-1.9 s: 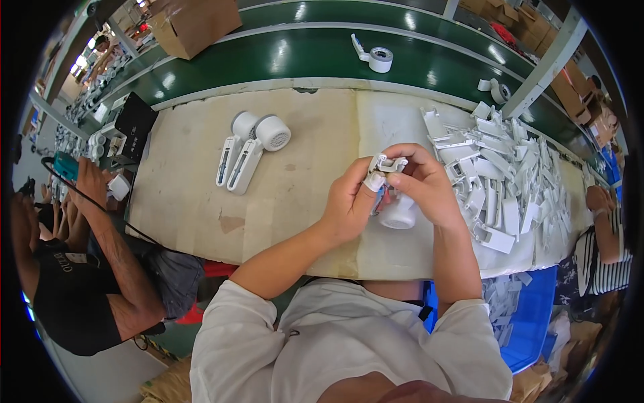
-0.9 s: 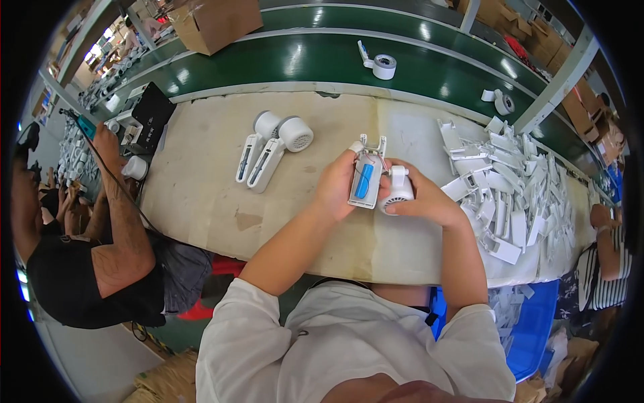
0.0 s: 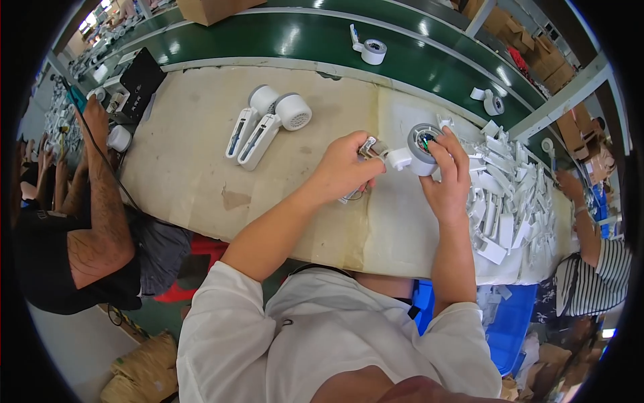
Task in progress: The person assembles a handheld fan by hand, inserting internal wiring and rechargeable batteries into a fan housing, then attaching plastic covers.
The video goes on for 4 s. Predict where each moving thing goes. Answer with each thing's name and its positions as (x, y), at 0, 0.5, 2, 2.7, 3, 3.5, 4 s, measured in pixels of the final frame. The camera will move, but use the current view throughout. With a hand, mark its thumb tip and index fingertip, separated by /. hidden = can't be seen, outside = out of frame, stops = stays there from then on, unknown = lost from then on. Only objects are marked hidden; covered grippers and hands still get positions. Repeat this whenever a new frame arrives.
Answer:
white handheld fan with blue battery: (394, 159) (400, 165) (386, 142) (399, 151) (388, 140) (363, 118) (369, 130)
white plastic handle cover: hidden hidden (432, 151) (417, 176) (408, 186) (396, 200) (390, 152)
left hand: (377, 164)/(381, 155) (385, 170)/(389, 161) (383, 141)/(390, 137) (385, 165)/(392, 151) (381, 146)/(387, 137) (358, 119)/(367, 111) (359, 128)/(367, 116)
right hand: (423, 163)/(428, 144) (440, 167)/(438, 154) (435, 166)/(434, 142) (410, 157)/(408, 139) (418, 144)/(420, 127) (423, 190)/(412, 168) (394, 176)/(402, 135)

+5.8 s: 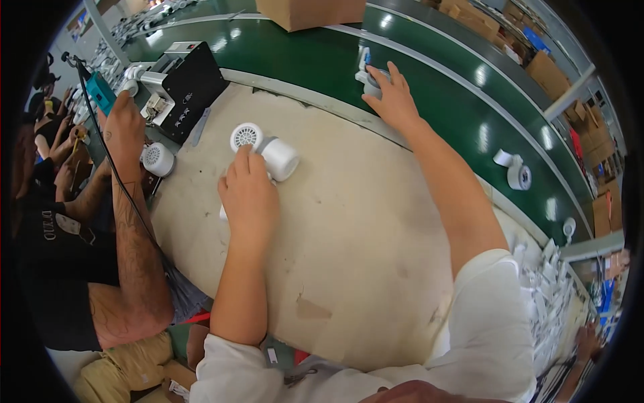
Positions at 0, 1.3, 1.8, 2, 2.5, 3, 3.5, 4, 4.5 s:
white handheld fan with blue battery: (243, 151) (255, 211) (255, 211) (255, 211) (255, 211) (255, 211) (255, 211) hidden hidden
white handheld fan with blue battery: (371, 81) (497, 341) (491, 337) (490, 340) (482, 331) (473, 302) (471, 280) (470, 292) (446, 278)
white plastic handle cover: hidden (493, 355) (493, 355) (493, 355) (493, 355) (478, 356) (462, 356) (501, 358) (487, 338)
left hand: (261, 185)/(255, 169) (478, 314)/(481, 309) (470, 327)/(468, 312) (463, 328)/(466, 312) (473, 327)/(472, 320) (474, 302)/(478, 290) (471, 286)/(478, 270) (465, 292)/(472, 276) (461, 298)/(465, 273)
right hand: (372, 102)/(373, 78) (512, 321)/(525, 322) (501, 329)/(525, 312) (496, 349)/(511, 308) (514, 322)/(517, 298) (490, 332)/(514, 302) (462, 337)/(466, 323) (470, 325)/(502, 309) (472, 313)/(463, 302)

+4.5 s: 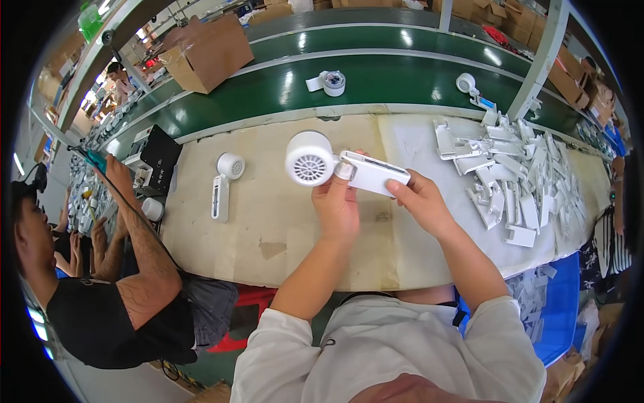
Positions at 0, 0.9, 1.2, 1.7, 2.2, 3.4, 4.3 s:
white handheld fan with blue battery: (340, 168) (251, 184) (248, 185) (243, 188) stops
white handheld fan with blue battery: (328, 83) (328, 83) (328, 83) (350, 93) (419, 171) (426, 198) (426, 203)
white plastic handle cover: (375, 176) hidden hidden hidden (238, 207) stops
left hand: (345, 168)/(342, 152) (253, 176)/(246, 164) (296, 104)/(299, 78) (344, 89)/(341, 88) (387, 159)/(397, 148) (411, 202)/(419, 195) (416, 225)/(412, 209)
right hand: (387, 183)/(389, 187) (400, 234)/(394, 215) (398, 239)/(390, 221) (410, 215)/(405, 190) (428, 165)/(426, 128) (462, 184)/(447, 178) (446, 209)/(425, 177)

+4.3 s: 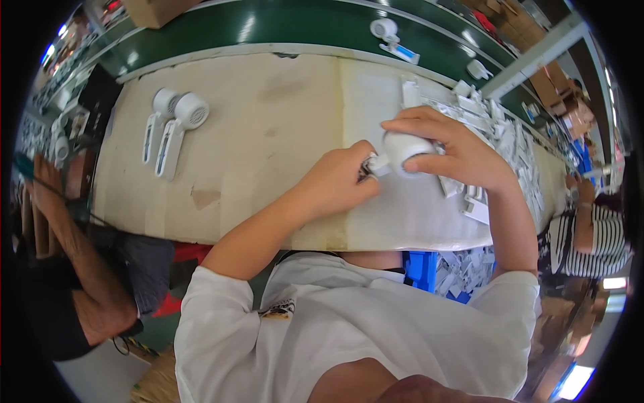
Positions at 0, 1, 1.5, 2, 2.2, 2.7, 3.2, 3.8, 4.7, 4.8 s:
white handheld fan with blue battery: (390, 159) (364, 119) (326, 114) (291, 84) (261, 79) (206, 117) stops
white handheld fan with blue battery: (391, 40) (391, 40) (391, 40) (391, 40) (391, 40) (346, 33) (329, 57) (379, 158) (384, 155) (386, 157)
white plastic handle cover: hidden (417, 156) (357, 134) (323, 121) (291, 110) (242, 124) (196, 141) stops
left hand: (372, 182)/(368, 164) (365, 125)/(373, 114) (338, 120)/(334, 100) (302, 90)/(301, 61) (269, 76)/(268, 57) (207, 134)/(195, 113) (288, 70)/(305, 75) (349, 123)/(371, 139) (367, 162)/(366, 154) (367, 165)/(365, 154)
right hand: (412, 169)/(391, 130) (417, 174)/(432, 138) (370, 146)/(385, 114) (354, 130)/(367, 135) (317, 119)/(329, 122) (360, 49)/(370, 36) (348, 71)/(341, 78) (388, 186)/(397, 128) (415, 156)/(425, 121) (416, 158)/(424, 125)

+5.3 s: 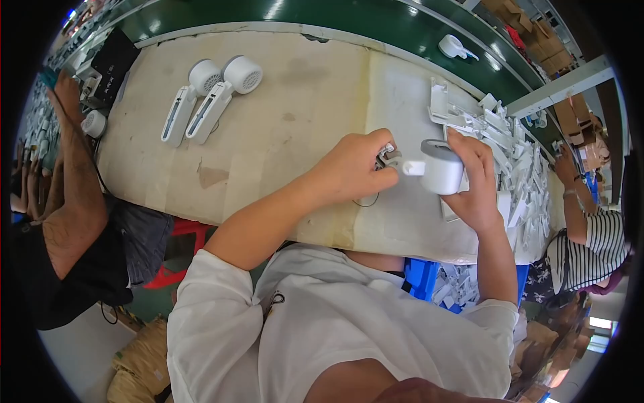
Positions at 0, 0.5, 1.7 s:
white handheld fan with blue battery: (413, 167) (409, 165) (379, 119)
white plastic handle cover: hidden (458, 206) (405, 143)
left hand: (388, 174)/(385, 157) (389, 186)/(385, 166) (374, 123)/(379, 114)
right hand: (438, 183)/(446, 141) (435, 185)/(420, 130) (393, 161)/(414, 115)

